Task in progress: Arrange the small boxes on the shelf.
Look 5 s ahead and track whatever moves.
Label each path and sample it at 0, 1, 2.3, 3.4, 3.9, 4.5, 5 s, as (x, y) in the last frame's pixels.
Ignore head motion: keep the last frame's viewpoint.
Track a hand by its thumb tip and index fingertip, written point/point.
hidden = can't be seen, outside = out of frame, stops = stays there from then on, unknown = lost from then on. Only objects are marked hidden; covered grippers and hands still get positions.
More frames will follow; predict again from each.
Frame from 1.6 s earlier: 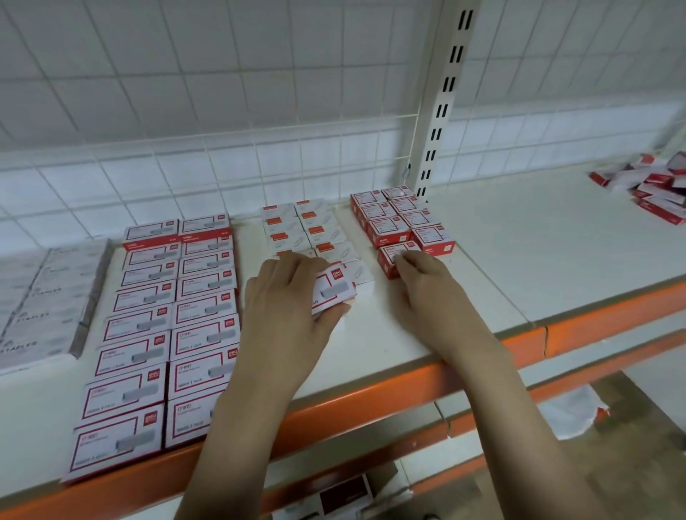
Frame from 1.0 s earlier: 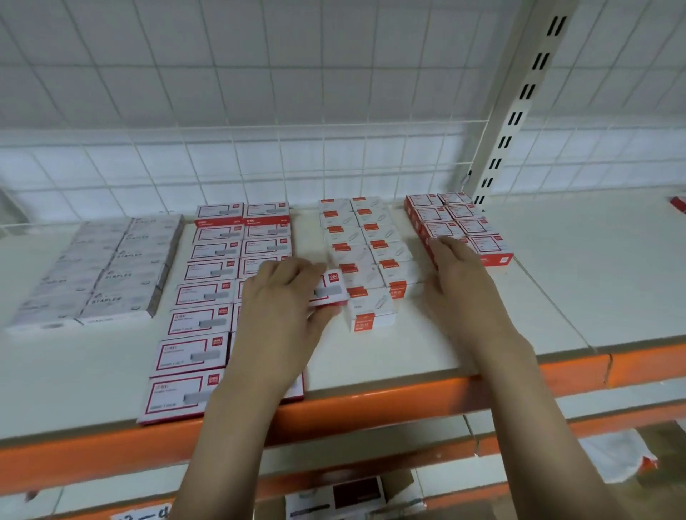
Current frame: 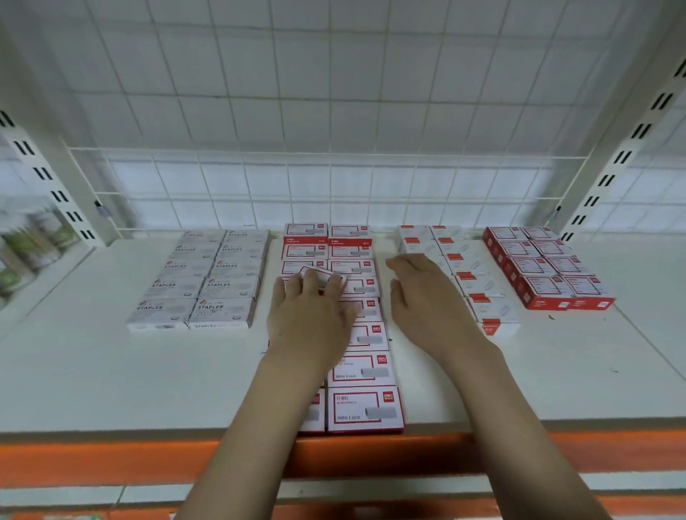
flat red and white staple box: (319, 279) (308, 242) hidden hidden hidden hidden hidden
left hand: (356, 294)/(338, 258) (339, 248)/(318, 229) outside outside outside outside outside
right hand: (391, 277)/(386, 260) (415, 272)/(408, 250) outside outside outside outside outside

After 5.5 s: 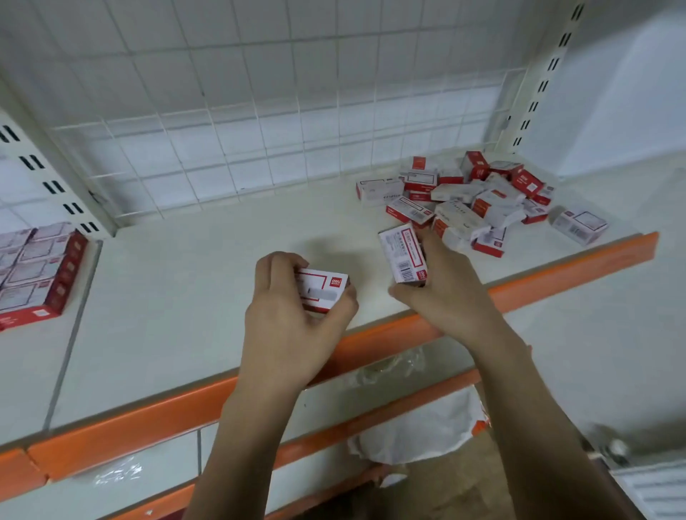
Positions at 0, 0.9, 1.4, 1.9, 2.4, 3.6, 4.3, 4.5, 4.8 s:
flat red and white staple box: (319, 289) outside outside outside outside outside outside outside outside
flat red and white staple box: (403, 254) (115, 321) (96, 344) (68, 361) outside outside outside outside outside
left hand: (352, 288)/(316, 261) (3, 337)/outside outside outside outside outside outside outside outside
right hand: (390, 284)/(398, 230) (84, 345)/(111, 298) (78, 369)/(93, 320) (52, 386)/(64, 331) outside outside outside outside outside

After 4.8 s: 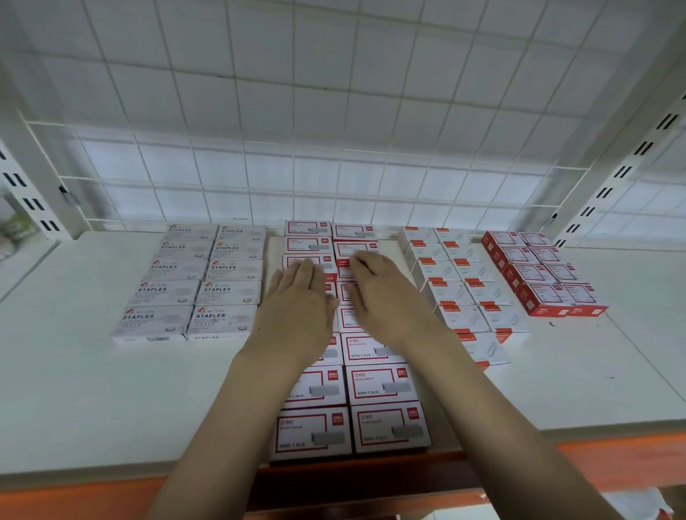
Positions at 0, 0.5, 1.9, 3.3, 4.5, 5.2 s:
left hand: (335, 286)/(323, 251) (390, 294)/(391, 254) outside outside outside outside
right hand: (346, 280)/(348, 254) (427, 301)/(421, 274) outside outside outside outside

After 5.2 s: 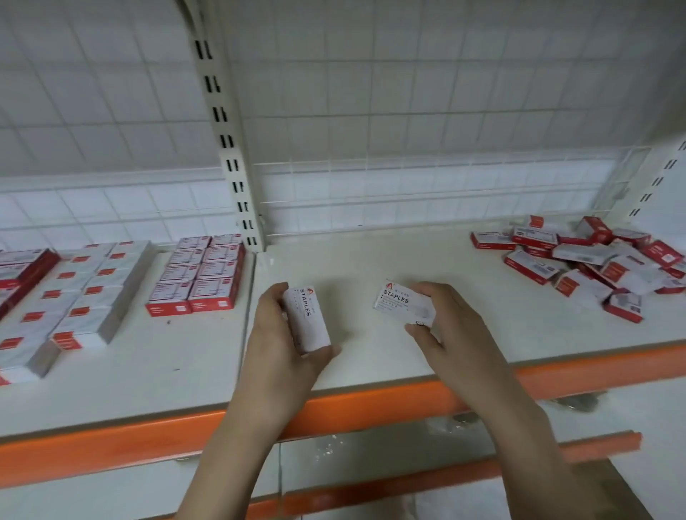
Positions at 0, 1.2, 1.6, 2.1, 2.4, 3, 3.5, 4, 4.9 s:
white STAPLES box: (307, 318) (117, 355) (80, 336) outside outside outside outside outside outside
white STAPLES box: (405, 305) (241, 327) (210, 315) (57, 307) outside outside outside outside outside
left hand: (336, 348)/(294, 281) (190, 385)/(123, 319) (126, 348)/(103, 306) outside outside outside outside outside outside
right hand: (409, 320)/(410, 283) (258, 344)/(257, 302) (227, 330)/(226, 291) (87, 326)/(80, 284) outside outside outside outside outside

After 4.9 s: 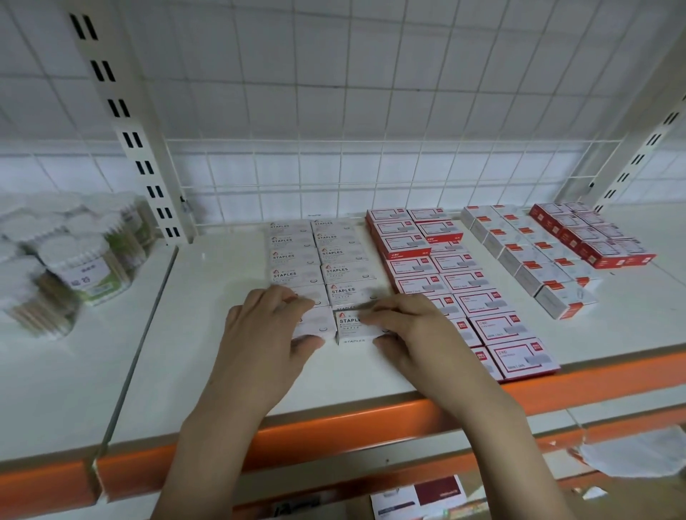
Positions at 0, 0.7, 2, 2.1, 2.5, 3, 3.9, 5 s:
left hand: (312, 355)/(307, 315) (432, 309)/(425, 277) outside outside outside outside outside outside
right hand: (384, 342)/(360, 316) (478, 312)/(468, 293) outside outside outside outside outside outside

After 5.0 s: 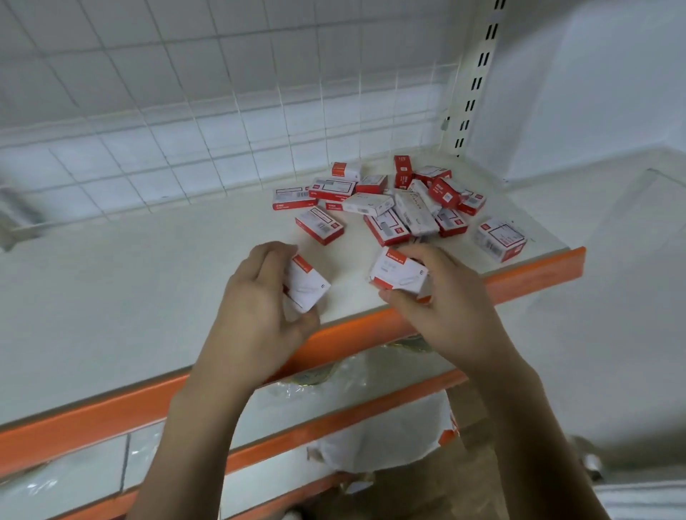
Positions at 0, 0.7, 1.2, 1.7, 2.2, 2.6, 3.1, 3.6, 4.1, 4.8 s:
white and orange paper clip box: (304, 283) (141, 312) outside outside outside outside outside outside outside outside
white and orange paper clip box: (399, 271) (253, 283) outside outside outside outside outside outside outside outside
left hand: (315, 310)/(296, 252) (170, 345)/(128, 289) outside outside outside outside outside outside outside outside
right hand: (381, 288)/(393, 245) (238, 308)/(241, 260) outside outside outside outside outside outside outside outside

